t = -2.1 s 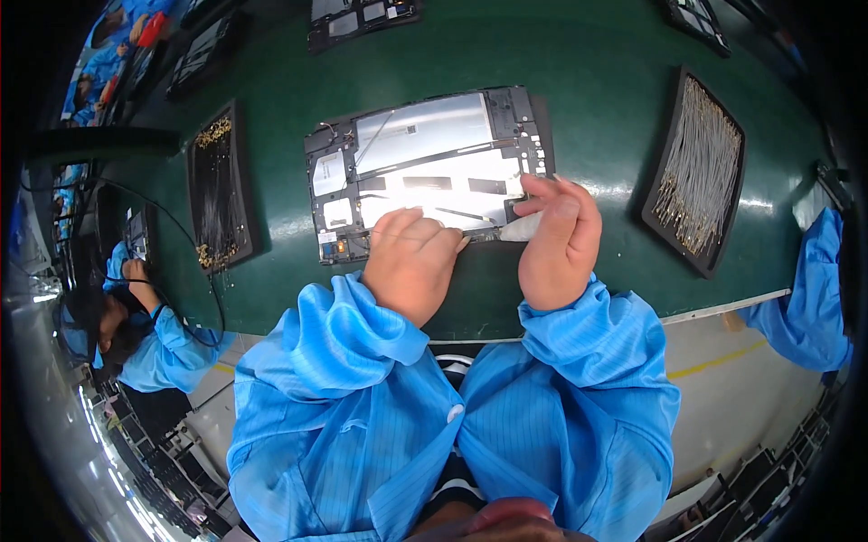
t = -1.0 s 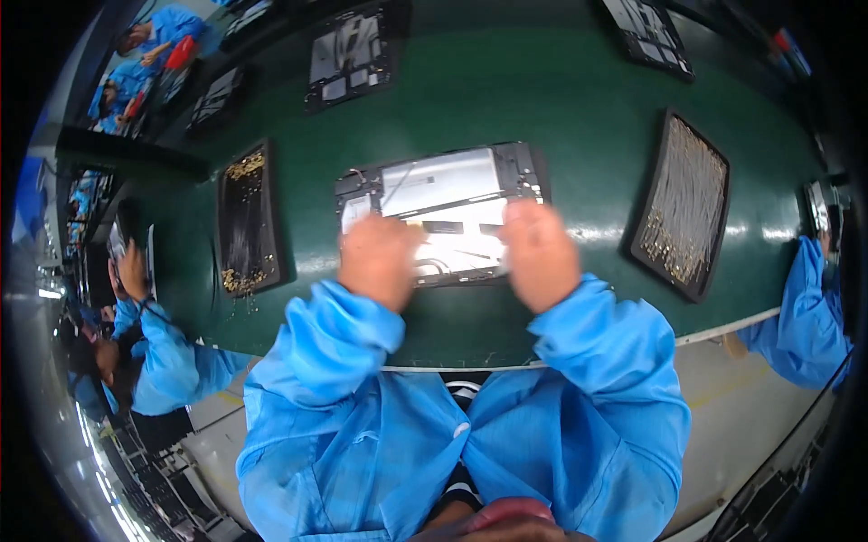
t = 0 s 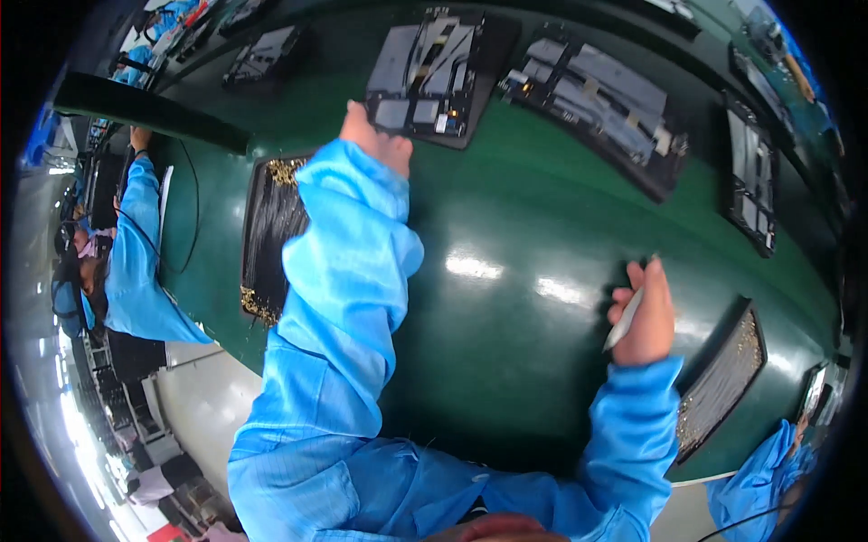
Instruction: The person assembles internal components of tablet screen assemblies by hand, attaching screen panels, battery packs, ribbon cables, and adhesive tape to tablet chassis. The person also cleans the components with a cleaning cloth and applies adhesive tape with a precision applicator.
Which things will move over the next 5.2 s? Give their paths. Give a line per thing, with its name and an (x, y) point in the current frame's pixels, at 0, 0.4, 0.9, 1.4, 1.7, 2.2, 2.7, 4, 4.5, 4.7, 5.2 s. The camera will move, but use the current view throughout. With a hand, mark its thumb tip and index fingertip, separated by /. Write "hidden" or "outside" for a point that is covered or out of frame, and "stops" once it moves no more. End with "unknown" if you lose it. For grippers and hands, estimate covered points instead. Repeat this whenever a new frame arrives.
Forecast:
open tablet chassis on foam pad: (423, 75) (414, 79) (371, 101) (492, 361) (492, 361) (492, 361) (492, 361) (494, 345) (494, 351) (492, 352) (491, 340)
white pointed applicator tool: (624, 320) (563, 377) hidden hidden hidden hidden hidden (476, 404) (458, 408) (461, 400) (468, 381)
thin black cable with gold connectors: hidden hidden hidden hidden hidden (370, 344) (442, 410) (355, 394) (359, 392) (423, 380) (397, 377)
left hand: (353, 101)/(373, 124) (346, 76)/(357, 104) (323, 139)/(313, 119) (361, 270)/(355, 255) (272, 235)/(267, 235) (346, 341)/(344, 332) (408, 413)/(413, 407) (436, 391)/(440, 386) (433, 392)/(438, 387) (431, 394)/(435, 388) (372, 363)/(396, 376)
right hand: (662, 266)/(646, 260) (577, 349)/(585, 326) (495, 382)/(502, 367) (417, 458)/(416, 440) unknown

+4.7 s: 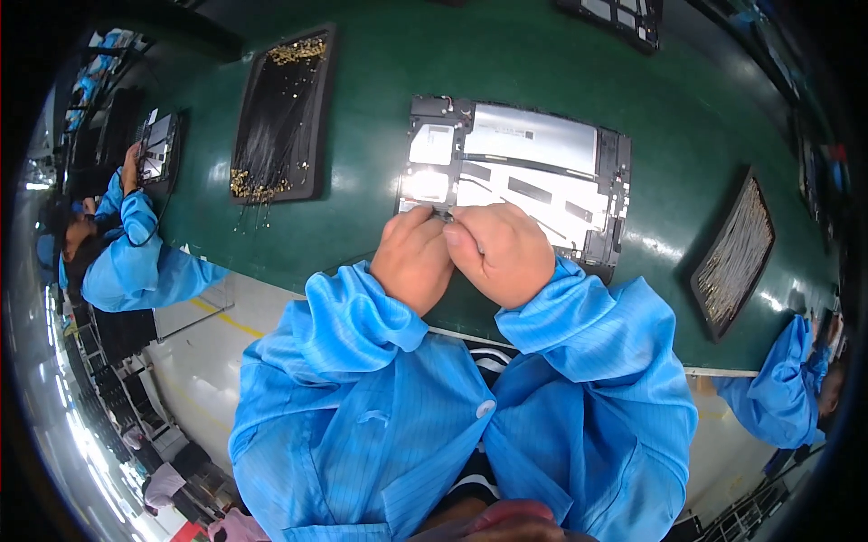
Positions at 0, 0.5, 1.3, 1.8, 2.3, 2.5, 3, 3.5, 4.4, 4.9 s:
white pointed applicator tool: (491, 229) (494, 217) (497, 217) (494, 220) hidden hidden hidden hidden (595, 278) (576, 248)
thin black cable with gold connectors: (445, 217) (410, 241) (419, 237) (439, 259) (443, 227) hidden hidden hidden hidden hidden
thin grey cable with gold connectors: hidden hidden hidden hidden hidden hidden (718, 284) (727, 310) (554, 243) (533, 246)
left hand: (451, 249)/(456, 236) (382, 224)/(408, 244) (400, 229)/(398, 244) (443, 277)/(433, 290) (443, 254)/(433, 264) (418, 251)/(415, 262) (406, 244)/(398, 254) (428, 266)/(419, 265) (508, 247)/(513, 238) (511, 249)/(515, 241)
right hand: (455, 233)/(460, 216) (502, 175)/(507, 163) (497, 184)/(497, 176) (495, 182)/(494, 172) (439, 198)/(445, 181) (533, 156)/(527, 154) (708, 301)/(710, 306) (725, 332)/(719, 330) (606, 234)/(593, 225) (597, 233)/(600, 213)

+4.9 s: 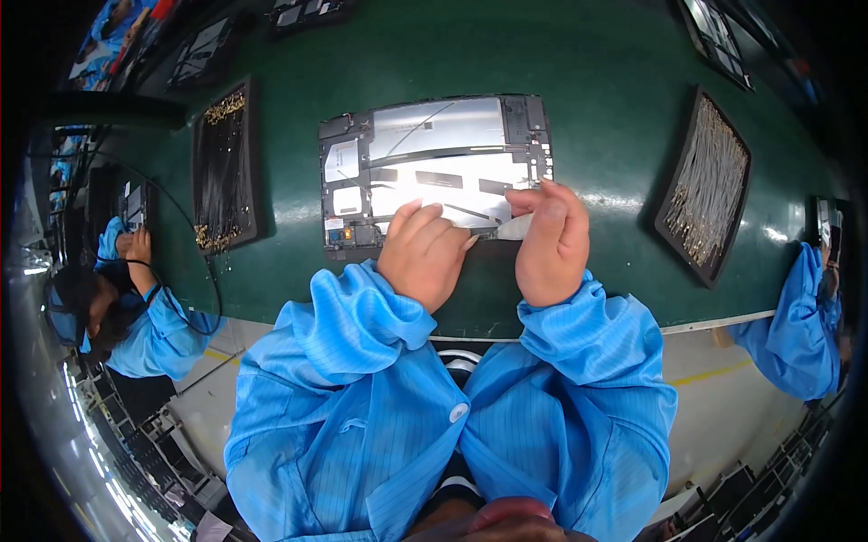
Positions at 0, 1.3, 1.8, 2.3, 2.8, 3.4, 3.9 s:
open tablet chassis on foam pad: (437, 176) (441, 181) outside outside stops
open tablet chassis on foam pad: (309, 11) (309, 11) (309, 11) outside (388, 22) (496, 184) (496, 184)
white pointed applicator tool: (519, 226) (586, 284) (585, 50) (542, 193) hidden hidden hidden
left hand: (461, 242)/(462, 234) (336, 171)/(342, 187) (255, 43)/(267, 68) (262, 26)/(276, 29) (255, 152)/(270, 124) (224, 174)/(221, 182) (237, 189)/(233, 190)
right hand: (539, 206)/(539, 184) (561, 217)/(555, 244) outside/(563, 18) (532, 131)/(531, 136) (453, 297)/(446, 285) (449, 307)/(442, 285) (452, 300)/(446, 281)

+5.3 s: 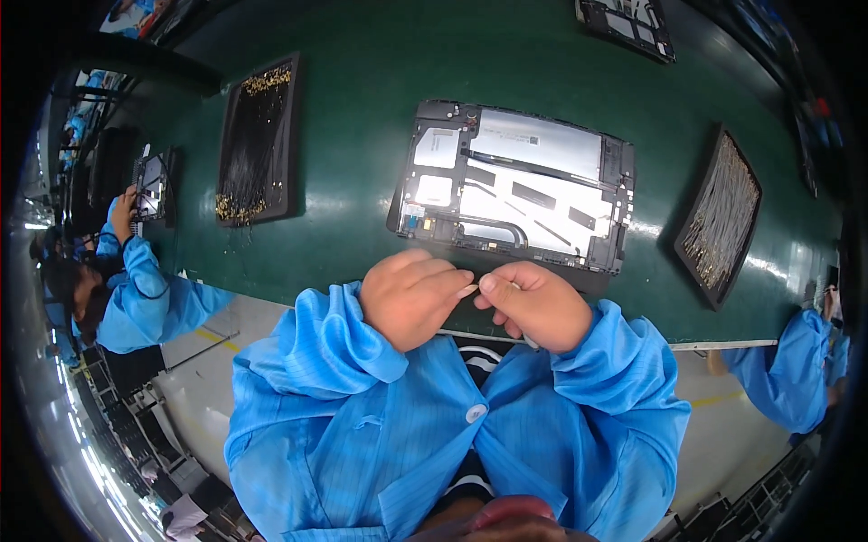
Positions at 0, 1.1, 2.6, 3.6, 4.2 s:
white pointed applicator tool: (529, 339) (511, 239) (496, 234) (504, 201) hidden
thin black cable with gold connectors: (476, 285) (356, 258) (416, 237) (459, 259) hidden
left hand: (458, 290)/(465, 276) (457, 253)/(463, 240) (386, 232)/(391, 228) (439, 269)/(444, 264) (410, 248)/(427, 259)
right hand: (484, 282)/(476, 294) (540, 227)/(532, 199) (506, 207)/(502, 195) (480, 175)/(482, 167) (609, 169)/(602, 171)

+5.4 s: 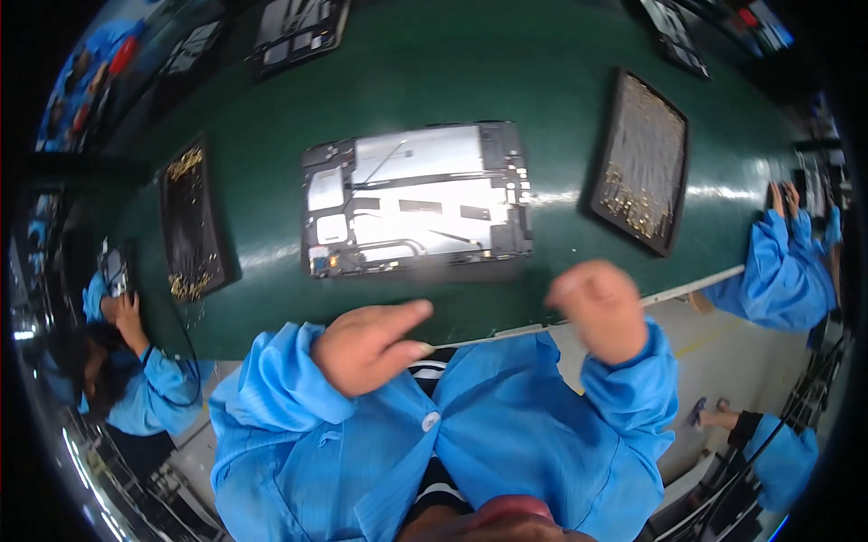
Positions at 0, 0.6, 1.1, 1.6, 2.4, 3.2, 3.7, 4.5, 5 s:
open tablet chassis on foam pad: (416, 198) (410, 199) (411, 198) (409, 199) (404, 202) (384, 90) (361, 81) outside hidden
open tablet chassis on foam pad: (298, 27) (298, 27) (298, 27) (298, 27) (298, 27) (298, 27) (186, 58) (161, 73) (415, 193)
white pointed applicator tool: hidden (513, 296) (503, 250) (500, 252) (462, 249) (511, 201) (500, 200) (482, 96) (498, 221)
thin grey cable with gold connectors: (502, 304) (472, 255) (465, 253) (460, 249) (449, 243) hidden hidden hidden hidden
left hand: (413, 343)/(416, 303) (434, 276)/(436, 263) (438, 265)/(442, 251) unknown
right hand: (560, 285)/(559, 292) (503, 231)/(489, 247) (533, 231)/(525, 214) (524, 238)/(527, 213) (472, 247)/(479, 229) (495, 128)/(485, 161) (494, 138)/(487, 169) (468, 37)/(461, 62) (445, 338)/(442, 333)

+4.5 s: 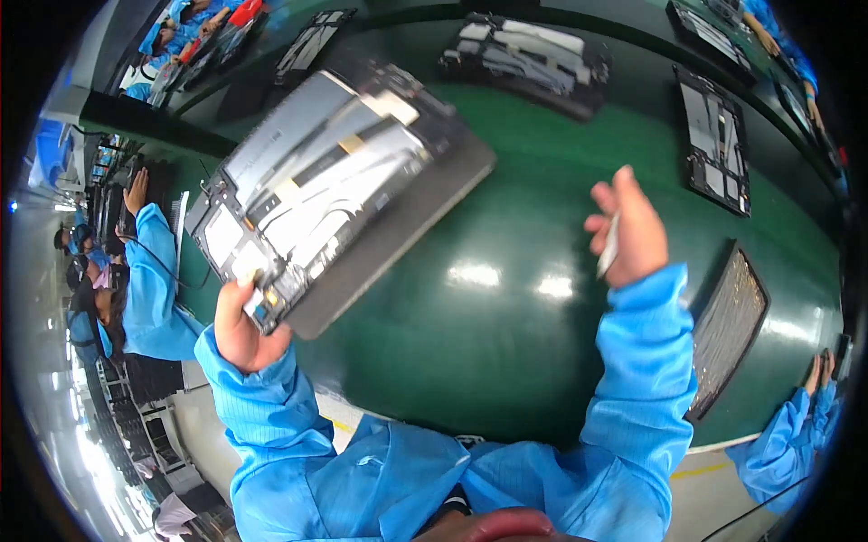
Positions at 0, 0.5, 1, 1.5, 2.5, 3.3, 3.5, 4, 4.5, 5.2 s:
open tablet chassis on foam pad: (325, 190) (523, 332) (536, 317) (536, 317) (536, 317) (536, 317) (535, 310) stops
white pointed applicator tool: (609, 247) (577, 366) (535, 459) (533, 459) (539, 414) (528, 430) (549, 399) (530, 375) (527, 368) (518, 371)
thin black cable with gold connectors: hidden hidden hidden (292, 216) (469, 398) (504, 383) (496, 368) stops
left hand: (244, 276)/(276, 245) (445, 327)/(448, 318) (311, 232)/(295, 223) (289, 232)/(284, 236) (409, 370)/(409, 367) (485, 388)/(492, 380) (478, 372)/(485, 364) stops
right hand: (620, 187)/(601, 196) (495, 443)/(491, 432) (494, 431)/(490, 427) (497, 429)/(489, 427) (529, 365)/(520, 350) (522, 387)/(508, 380) (564, 356)/(552, 337) (561, 361)/(553, 330) (553, 361)/(552, 326) (536, 361)/(532, 339)

